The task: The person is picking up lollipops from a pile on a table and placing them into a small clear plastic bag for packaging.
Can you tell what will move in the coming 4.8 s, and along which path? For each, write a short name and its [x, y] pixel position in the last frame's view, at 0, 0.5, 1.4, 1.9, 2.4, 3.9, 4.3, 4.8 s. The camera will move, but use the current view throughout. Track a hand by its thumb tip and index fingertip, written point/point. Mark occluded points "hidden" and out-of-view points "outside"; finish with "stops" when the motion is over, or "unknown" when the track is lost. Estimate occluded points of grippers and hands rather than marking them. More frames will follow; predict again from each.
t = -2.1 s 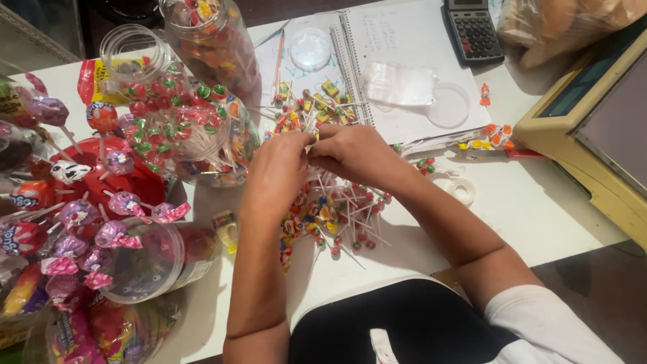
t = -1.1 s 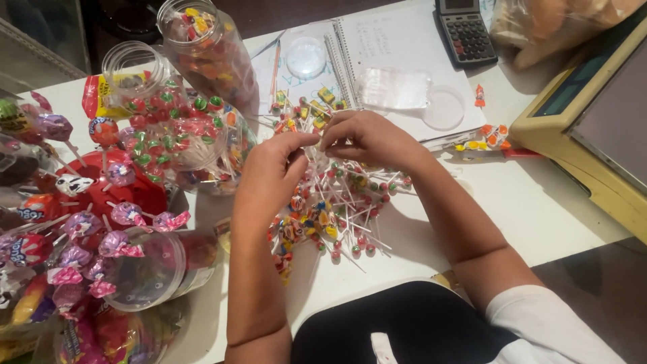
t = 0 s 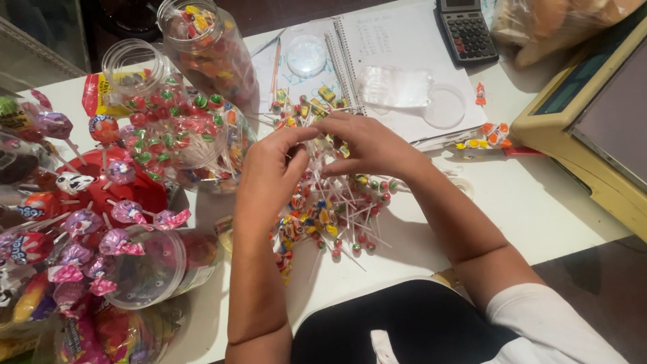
small clear plastic bag of lollipops: [314, 154] [315, 152] [315, 155] [314, 157] [300, 151] [304, 158] stops
small red lollipop: hidden hidden hidden hidden [337, 142] [309, 161] stops
left hand: [298, 150]/[318, 133] [296, 154]/[318, 137] [309, 141]/[313, 134] [297, 155]/[312, 143] [280, 147]/[297, 134] [292, 156]/[306, 142] [294, 154]/[314, 138] [295, 156]/[313, 138]
right hand: [324, 172]/[310, 134] [330, 162]/[315, 132] [334, 157]/[323, 159] [330, 148]/[327, 150] [342, 153]/[336, 141] [318, 162]/[318, 162] [312, 159]/[316, 161] [314, 165]/[320, 165]

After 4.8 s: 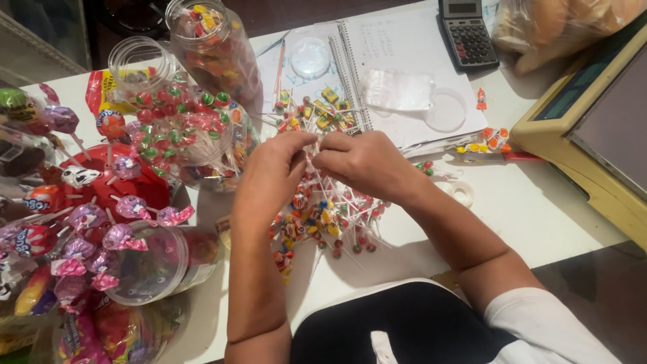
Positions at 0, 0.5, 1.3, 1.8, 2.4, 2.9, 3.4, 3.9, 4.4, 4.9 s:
small clear plastic bag of lollipops: [309, 159] [308, 156] [304, 141] [304, 141] [303, 142] [303, 142] [304, 142] [300, 151] [307, 156] [310, 159]
small red lollipop: hidden hidden hidden hidden hidden hidden hidden [340, 143] [322, 161] [313, 154]
left hand: [299, 156]/[318, 139] [307, 156]/[325, 138] [282, 148]/[304, 126] [283, 147]/[304, 127] [282, 148]/[303, 127] [282, 147]/[300, 128] [287, 139]/[301, 123] [289, 153]/[305, 136] [297, 156]/[308, 141] [303, 156]/[322, 143]
right hand: [318, 165]/[324, 165] [315, 159]/[313, 154] [347, 142]/[334, 144] [342, 146]/[319, 148] [337, 156]/[322, 156] [334, 167]/[314, 169] [355, 143]/[355, 143] [344, 154]/[350, 148] [332, 153]/[318, 150] [324, 154]/[320, 152]

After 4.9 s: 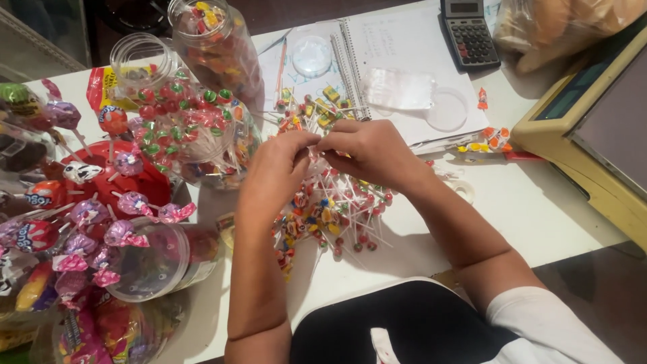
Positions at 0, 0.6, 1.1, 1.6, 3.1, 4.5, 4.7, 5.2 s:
small red lollipop: hidden hidden [341, 142] [333, 144] [311, 154] hidden hidden hidden
small green lollipop: hidden hidden hidden hidden hidden [332, 119] [332, 116] [329, 141]
left hand: [304, 153]/[323, 141] [296, 149]/[313, 134] [294, 147]/[309, 130] [295, 148]/[312, 132] [304, 153]/[316, 140] [294, 144]/[312, 126] [297, 145]/[312, 126] [301, 147]/[316, 129]
right hand: [325, 152]/[321, 150] [339, 128]/[334, 126] [345, 160]/[351, 157] [348, 137]/[339, 131] [320, 157]/[318, 158] [338, 124]/[332, 124] [351, 123]/[338, 118] [338, 139]/[328, 133]

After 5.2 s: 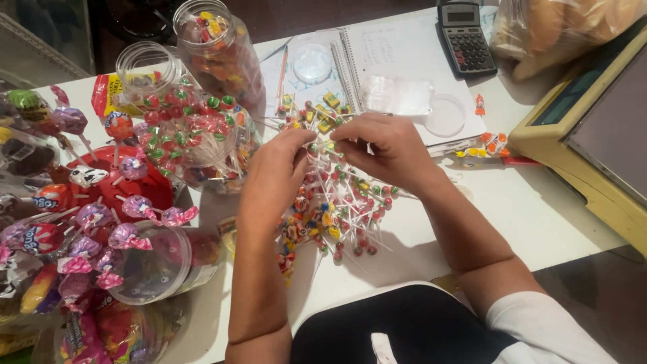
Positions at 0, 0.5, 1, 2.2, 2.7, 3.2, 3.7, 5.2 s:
small green lollipop: [330, 146] [316, 148] [312, 150] hidden hidden hidden hidden hidden
small wrapped lollipop: hidden hidden hidden hidden hidden hidden [333, 162] [349, 135]
left hand: [302, 151]/[316, 134] [307, 152]/[323, 135] [309, 153]/[324, 134] [313, 153]/[334, 135] [314, 152]/[336, 136] [302, 151]/[319, 131] [302, 151]/[319, 132] [309, 153]/[324, 133]
right hand: [338, 144]/[329, 138] [326, 150]/[329, 153] [326, 156]/[316, 151] [329, 166]/[328, 163] [330, 167]/[331, 164] [342, 154]/[342, 151] [338, 175]/[340, 174] [353, 141]/[351, 126]

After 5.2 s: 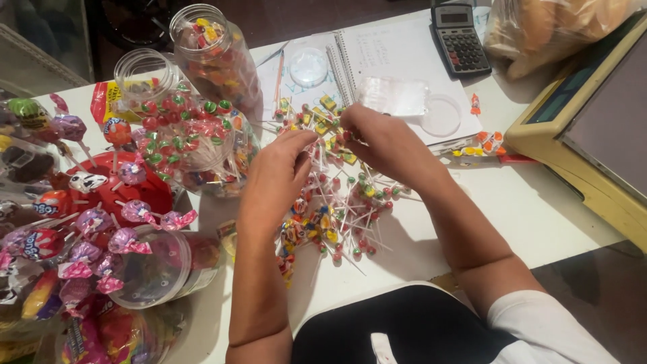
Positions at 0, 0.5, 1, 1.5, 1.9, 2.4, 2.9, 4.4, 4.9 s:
small wrapped lollipop: [345, 136] [319, 154] hidden hidden hidden hidden hidden hidden hidden
small red lollipop: hidden hidden hidden hidden hidden hidden [326, 181] [341, 187] [339, 146]
left hand: [305, 155]/[320, 135] [315, 160]/[329, 141] [316, 161]/[331, 144] [313, 159]/[330, 141] [313, 159]/[330, 138] [307, 157]/[319, 134] [304, 155]/[317, 134] [303, 156]/[317, 134] [313, 160]/[326, 136]
right hand: [348, 143]/[347, 128] [330, 162]/[326, 157] [331, 167]/[331, 164] [331, 159]/[329, 161] [331, 159]/[330, 164] [341, 148]/[331, 135] [343, 195]/[329, 184] [356, 190]/[350, 186] [349, 153]/[338, 144]

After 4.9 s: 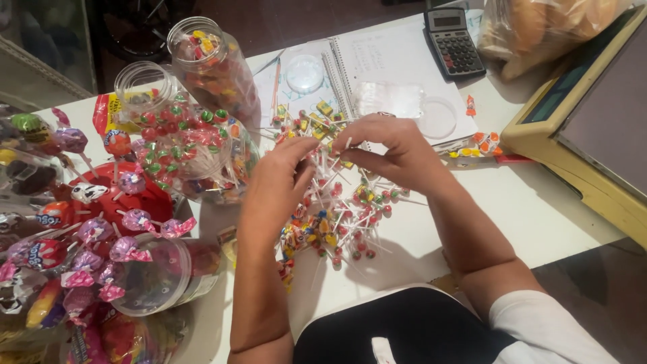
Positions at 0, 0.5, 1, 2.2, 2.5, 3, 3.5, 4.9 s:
small red lollipop: [332, 151] [318, 158] [320, 161] hidden hidden hidden hidden hidden
right hand: [342, 157]/[331, 148] [325, 167]/[316, 160] [329, 160]/[323, 160] [326, 162]/[316, 164] [329, 165]/[320, 167] [329, 160]/[322, 165] [327, 167]/[321, 165] [329, 154]/[324, 150]

